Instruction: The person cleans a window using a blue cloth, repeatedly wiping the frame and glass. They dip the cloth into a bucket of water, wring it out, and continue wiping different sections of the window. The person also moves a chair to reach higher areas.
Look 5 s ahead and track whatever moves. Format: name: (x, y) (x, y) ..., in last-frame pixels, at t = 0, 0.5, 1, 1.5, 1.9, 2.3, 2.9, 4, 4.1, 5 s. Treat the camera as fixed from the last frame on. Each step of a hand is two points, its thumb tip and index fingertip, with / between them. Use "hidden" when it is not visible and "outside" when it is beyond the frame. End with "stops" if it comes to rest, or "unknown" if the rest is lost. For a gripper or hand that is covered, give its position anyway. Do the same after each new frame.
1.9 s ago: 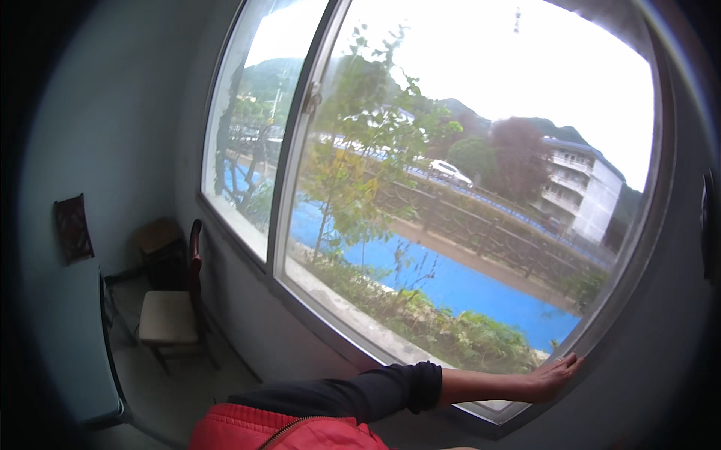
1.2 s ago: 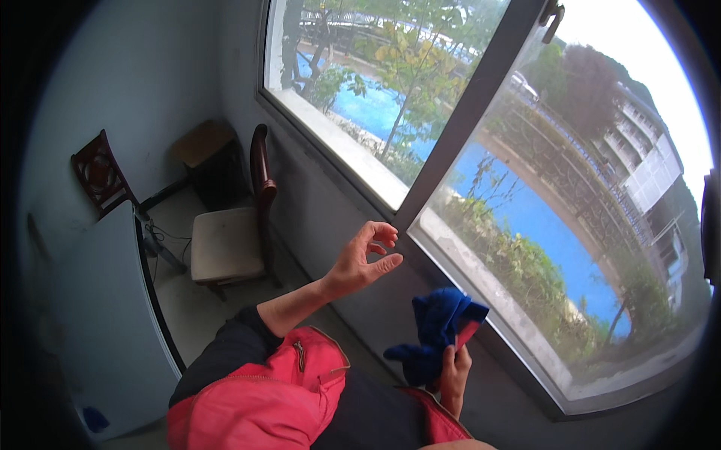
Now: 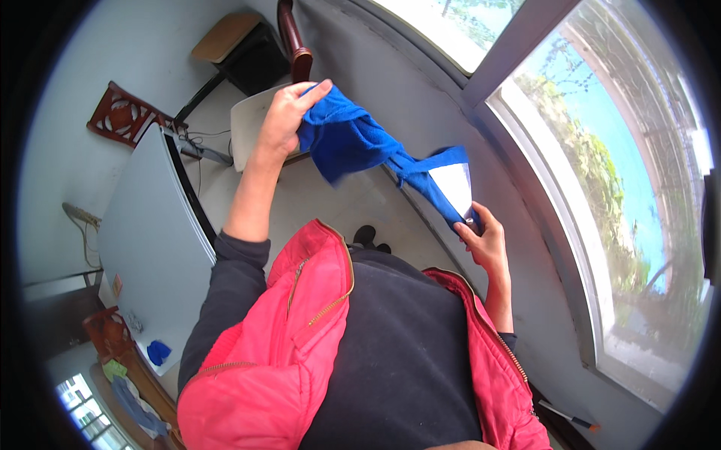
blue cloth: (360, 144) (354, 104) (338, 32) (354, 23) outside hidden (451, 92) outside outside outside
metal scraper with wooden handle: (460, 200) (395, 162) (328, 111) (380, 80) (375, 151) (440, 210) (429, 264) (364, 108) (361, 108) (389, 169)
left hand: (335, 82)/(338, 95) (387, 56)/(389, 50) (272, 29)/(305, 9) outside/(342, 6) unknown
right hand: (453, 222)/(467, 202) (400, 190)/(408, 167) (337, 75)/(347, 69) (369, 81)/(390, 35) (367, 148)/(396, 129) (397, 208)/(430, 207) (392, 262)/(418, 263) (356, 105)/(377, 96) (354, 105)/(374, 95) (380, 161)/(400, 152)

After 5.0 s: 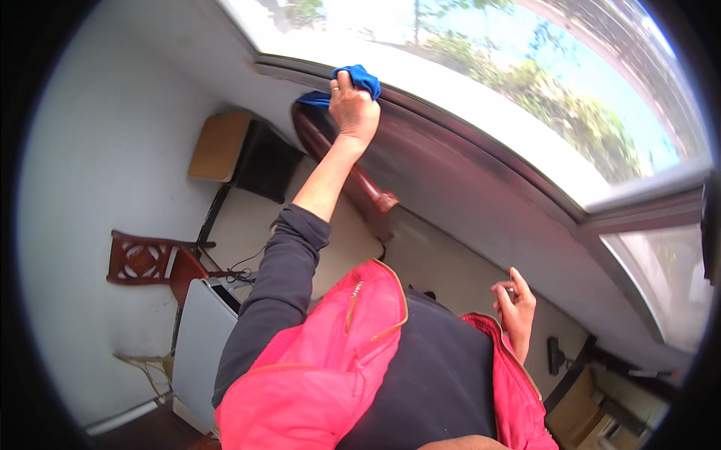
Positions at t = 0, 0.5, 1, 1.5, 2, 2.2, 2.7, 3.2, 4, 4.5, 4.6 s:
blue cloth: (358, 83) (558, 208) (566, 257) (536, 264) (517, 175) (411, 103) (299, 64) (356, 81) (657, 144) (672, 170) (600, 196)
metal scraper with wooden handle: (507, 291) (529, 350) (507, 331) (569, 266) (448, 152) (352, 107) (247, 74) (281, 85) (551, 62) (605, 131) (616, 151)
carved red wooden chair: (358, 191) (358, 191) (358, 191) (358, 191) (349, 187) (350, 188) (289, 179) (265, 177) stops
left hand: (363, 93)/(362, 89) (544, 215)/(543, 216) (565, 230)/(587, 224) (525, 274)/(541, 263) (362, 175)/(357, 171) (362, 174)/(354, 166) (275, 146)/(274, 151) (245, 143)/(246, 144) (274, 129)/(275, 116) (362, 173)/(371, 162) (374, 182)/(383, 173)
right hand: (498, 288)/(509, 269) (524, 343)/(538, 331) (537, 315)/(528, 304) (533, 272)/(550, 263) (489, 157)/(481, 133) (392, 104)/(376, 80) (275, 63)/(267, 55) (307, 69)/(292, 58) (597, 96)/(614, 85) unknown

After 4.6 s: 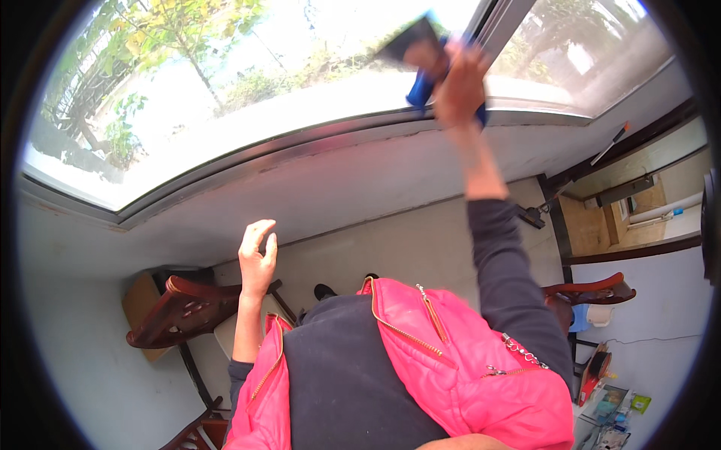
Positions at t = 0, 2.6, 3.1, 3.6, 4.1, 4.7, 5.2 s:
blue cloth: (430, 88) hidden (509, 368) (515, 398) (514, 391) (499, 386) (488, 381)
metal scraper with wooden handle: (415, 47) hidden (517, 399) (522, 420) (492, 410) (472, 400) (476, 396)
right hand: (448, 54)/(454, 37) (492, 326)/(495, 322) (514, 385)/(520, 383) (527, 410)/(526, 409) (499, 402)/(495, 398) (482, 393)/(481, 388) (485, 391)/(484, 387)

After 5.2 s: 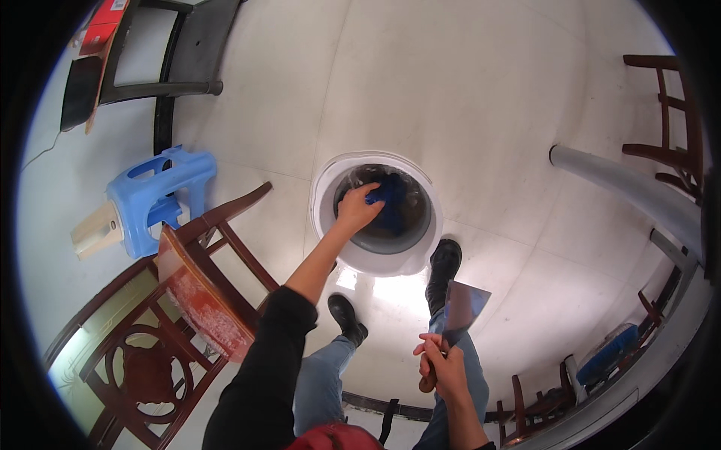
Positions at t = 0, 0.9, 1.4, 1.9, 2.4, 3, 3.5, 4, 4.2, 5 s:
blue cloth: (388, 200) (403, 216) (382, 240) (308, 422) outside (370, 212) (378, 236) (384, 298) (370, 285) (353, 265)
metal scraper with wooden handle: (455, 323) (454, 325) (455, 343) outside outside hidden hidden hidden hidden hidden
left hand: (381, 204)/(377, 182) (394, 226)/(383, 216) (372, 258)/(370, 248) (255, 434)/(257, 418) outside (354, 280)/(331, 244) (344, 237)/(388, 252) (359, 261)/(392, 263) (331, 279)/(392, 273) (362, 289)/(368, 292)
right hand: (428, 340)/(421, 338) (422, 344)/(415, 339) (426, 348)/(423, 342) outside outside (389, 219)/(389, 206) (381, 270)/(381, 251) (396, 305)/(410, 281) (385, 225)/(388, 210) (343, 220)/(345, 223)

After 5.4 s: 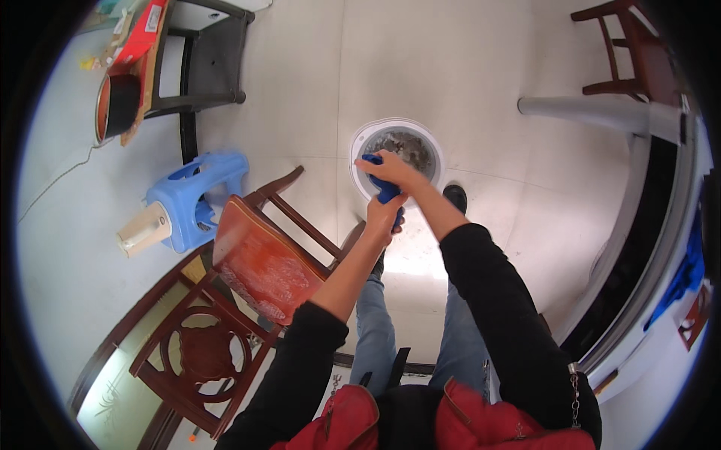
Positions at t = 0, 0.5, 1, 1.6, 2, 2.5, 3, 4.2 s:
blue cloth: (385, 186) (364, 234) (409, 250) outside outside outside outside outside
beige seat cushion: hidden hidden hidden (570, 383) (570, 383) (570, 383) (568, 372) (604, 395)
left hand: (400, 194)/(398, 199) (377, 262)/(382, 263) (406, 290)/(388, 242) (481, 449)/(482, 446) outside (547, 411)/(551, 393) (561, 368)/(558, 352) outside/(560, 448)
right hand: (368, 158)/(377, 159) (353, 182)/(356, 185) (426, 277)/(449, 219) outside outside outside outside outside

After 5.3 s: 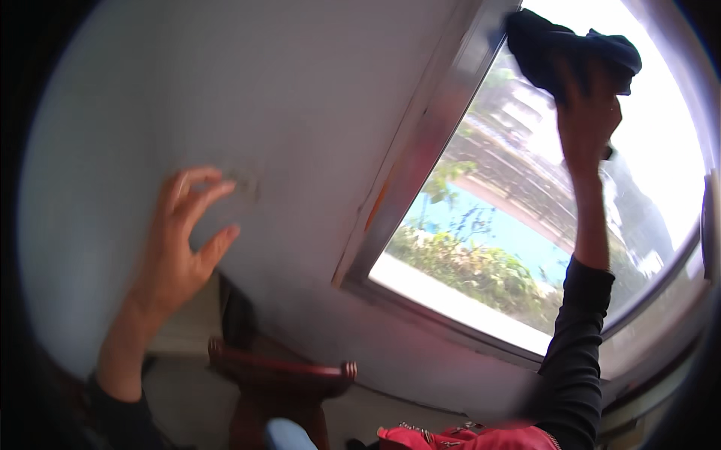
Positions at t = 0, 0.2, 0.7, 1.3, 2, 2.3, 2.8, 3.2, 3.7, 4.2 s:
blue cloth: (569, 56) (490, 142) (475, 97) hidden outside hidden (556, 60) (704, 229) (646, 123) (700, 215)
left hand: (231, 228)/(231, 181) (293, 184)/(296, 148) (431, 94)/(447, 55) outside outside outside unknown
right hand: (567, 97)/(569, 62) (491, 185)/(491, 160) (493, 107)/(479, 90) unknown

